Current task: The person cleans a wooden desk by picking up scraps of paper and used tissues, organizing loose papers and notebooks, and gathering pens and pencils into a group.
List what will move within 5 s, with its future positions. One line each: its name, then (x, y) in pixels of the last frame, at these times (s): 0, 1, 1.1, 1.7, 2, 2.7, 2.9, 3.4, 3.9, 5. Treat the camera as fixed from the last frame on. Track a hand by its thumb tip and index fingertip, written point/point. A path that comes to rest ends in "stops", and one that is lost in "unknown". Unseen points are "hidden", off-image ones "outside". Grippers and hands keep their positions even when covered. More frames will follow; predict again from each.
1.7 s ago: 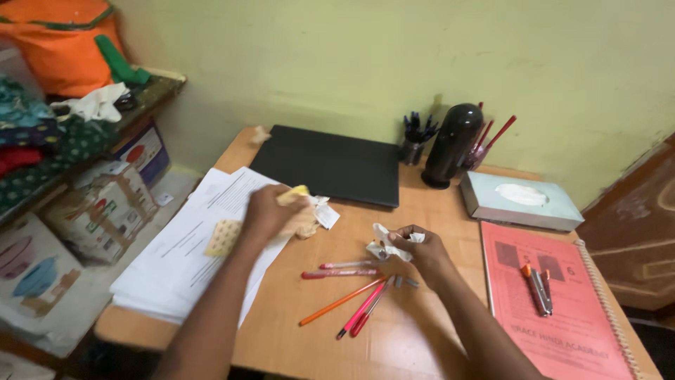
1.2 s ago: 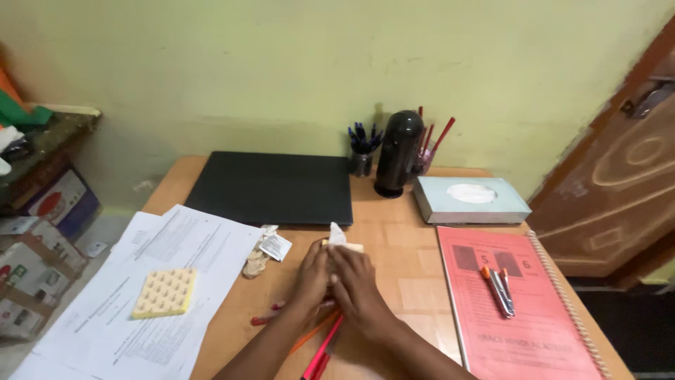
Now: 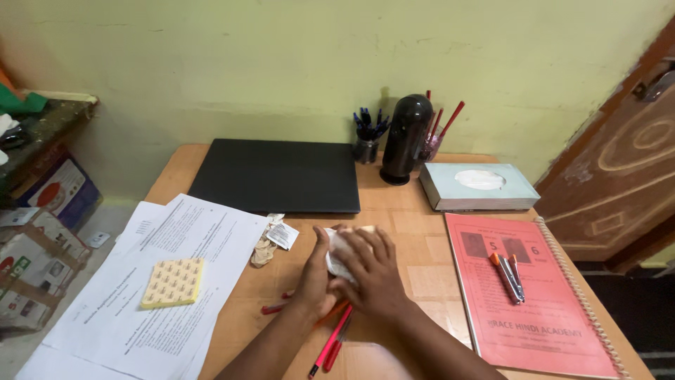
yellow sticky note pad: (356, 241) (352, 250) (355, 258) (340, 238) (340, 241) (343, 269) (334, 255) (339, 269) (336, 264) (459, 220)
crumpled white tissue: (337, 256) (351, 257) (379, 244) (379, 251) (379, 254) (363, 266) (361, 276) (361, 277) (372, 283) hidden
left hand: (315, 228)/(355, 231) (323, 237)/(346, 230) (328, 239)/(349, 234) (319, 230)/(336, 222) (326, 232)/(337, 226) (327, 231)/(358, 225) (309, 223)/(338, 211) (342, 249)/(360, 233) (330, 253)/(343, 212) (370, 274)/(371, 248)
right hand: (337, 273)/(338, 248) (358, 265)/(352, 255) (373, 248)/(372, 236) (353, 273)/(338, 267) (378, 241)/(377, 235) (352, 256)/(351, 246) (351, 260)/(349, 251) (349, 257)/(349, 250) (363, 245)/(367, 254) (458, 227)/(466, 221)

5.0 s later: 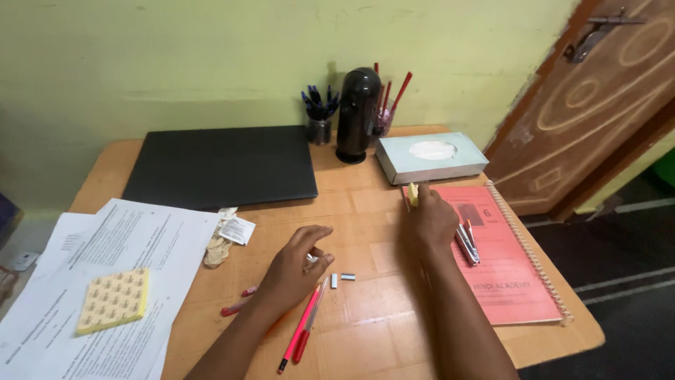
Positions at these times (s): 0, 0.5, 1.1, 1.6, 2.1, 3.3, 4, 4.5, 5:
yellow sticky note pad: (413, 194) (424, 212) stops
yellow sticky note pad: (113, 301) (113, 301) (115, 294) (254, 248) (297, 232) (305, 239) (308, 261) (304, 259) (302, 256)
crumpled white tissue: hidden hidden (292, 245) (300, 251) (290, 239) (314, 227) (324, 221) (323, 239) (323, 241)
left hand: (330, 259)/(330, 232) (292, 255)/(286, 218) (158, 305)/(92, 267) (258, 229)/(263, 235) (272, 219)/(298, 199) (290, 227)/(314, 219) (308, 229)/(332, 235) (279, 229)/(330, 229) (275, 227)/(316, 214)
right hand: (415, 200)/(422, 193) (374, 218)/(382, 206) (313, 266)/(288, 260) (321, 245)/(303, 232) (314, 298)/(282, 245) (324, 238)/(310, 215) (342, 229)/(334, 220) (317, 248)/(314, 234) (322, 249)/(313, 235)

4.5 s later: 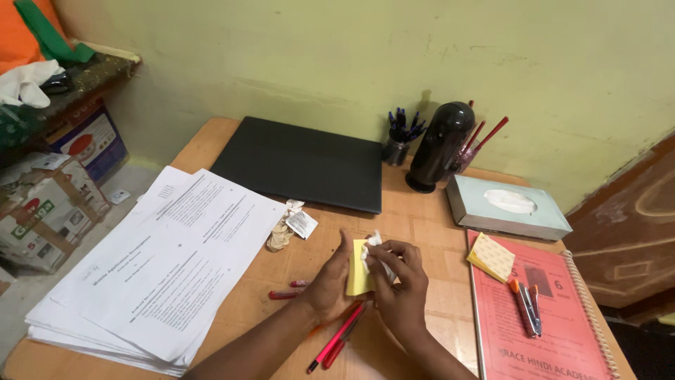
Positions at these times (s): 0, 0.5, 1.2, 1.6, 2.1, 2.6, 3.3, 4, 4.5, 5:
yellow sticky note pad: (363, 267) (358, 264) (351, 247) (346, 248) (360, 261) (357, 262) (445, 243) (497, 255) stops
crumpled white tissue: (377, 254) (375, 257) (337, 283) (356, 271) (362, 253) (381, 307) (462, 286) (508, 291) (382, 274) (384, 274)
left hand: (339, 233)/(385, 248) (335, 230)/(373, 229) (314, 220)/(364, 218) (306, 214)/(357, 217) (328, 228)/(377, 238) (344, 234)/(360, 215) (399, 305)/(388, 238) (392, 299)/(394, 257) (375, 267)/(376, 244) (384, 269)/(379, 264)
right hand: (369, 262)/(369, 247) (372, 264)/(367, 248) (350, 288)/(337, 279) (368, 281)/(357, 276) (355, 280)/(346, 274) (373, 281)/(370, 271) (460, 240)/(468, 238) (517, 255)/(534, 266) (385, 283)/(384, 254) (403, 252)/(411, 243)

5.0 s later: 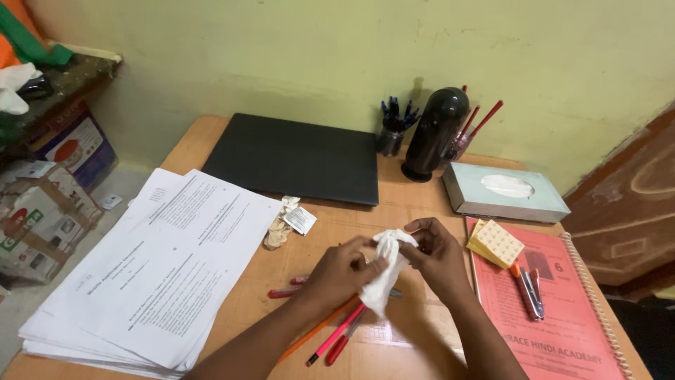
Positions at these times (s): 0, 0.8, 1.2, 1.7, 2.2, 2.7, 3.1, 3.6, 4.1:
crumpled white tissue: (384, 266) (365, 243) (386, 264) (283, 311) (230, 327) (162, 348) (218, 295) (178, 309) (256, 300)
stack of printed white papers: (155, 272) (155, 272) (155, 272) (167, 270) (185, 274) (154, 289) (167, 280) (164, 275) (162, 281)
left hand: (383, 262)/(378, 257) (376, 258)/(380, 243) (333, 255)/(339, 235) (138, 257)/(99, 245) (173, 285)/(140, 259) (139, 246)/(171, 244) (165, 241)/(186, 244) (176, 244)/(185, 238) (158, 267)/(164, 239)
right hand: (402, 243)/(409, 233) (374, 269)/(372, 233) (377, 247)/(386, 253) (234, 278)/(261, 285) (238, 262)/(267, 259) (138, 304)/(153, 265) (233, 241)/(223, 228) (169, 288)/(187, 267) (249, 268)/(273, 248)

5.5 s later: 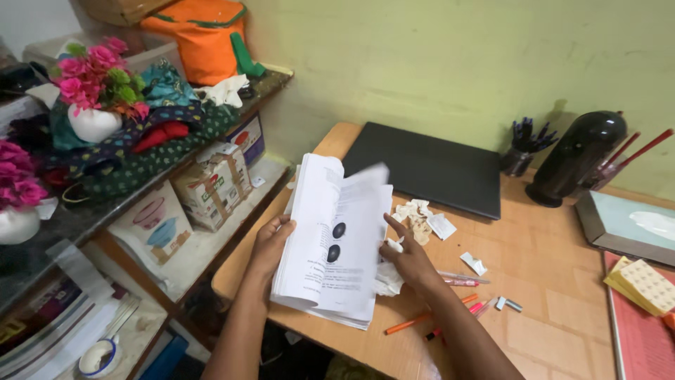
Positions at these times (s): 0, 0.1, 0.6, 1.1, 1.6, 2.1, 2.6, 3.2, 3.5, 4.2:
left hand: (292, 223)/(298, 221) (294, 222)/(299, 220) (295, 222)/(300, 220) (296, 222)/(300, 220) (296, 222)/(300, 220) (296, 223)/(301, 221) (297, 223)/(300, 220) (305, 228)/(302, 220) stops
right hand: (379, 245)/(384, 221) (379, 243)/(377, 232) (382, 247)/(375, 242) (380, 248)/(372, 247) (380, 240)/(382, 245) (382, 241)/(374, 239) (382, 240)/(375, 243) (382, 240)/(372, 244) stops

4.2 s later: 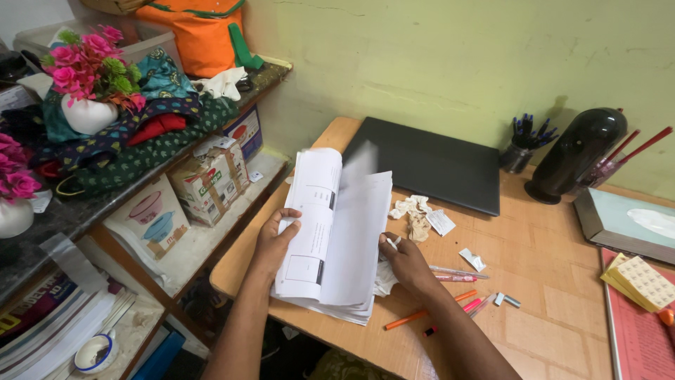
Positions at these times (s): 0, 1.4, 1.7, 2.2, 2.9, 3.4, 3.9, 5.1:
crumpled white tissue: (385, 275) (343, 263) (387, 254) (398, 275) (389, 267) (373, 249) (383, 290) (383, 298)
left hand: (299, 224)/(300, 217) (321, 224)/(324, 231) (313, 222)/(317, 226) (284, 213)/(301, 219) (289, 217)/(303, 218) (294, 221)/(302, 223) stops
right hand: (380, 239)/(371, 245) (375, 256)/(370, 259) (401, 223)/(410, 234) (383, 245)/(380, 246) (371, 238)/(377, 230) (359, 249)/(366, 231) (363, 241)/(367, 232) (356, 248)/(354, 237)

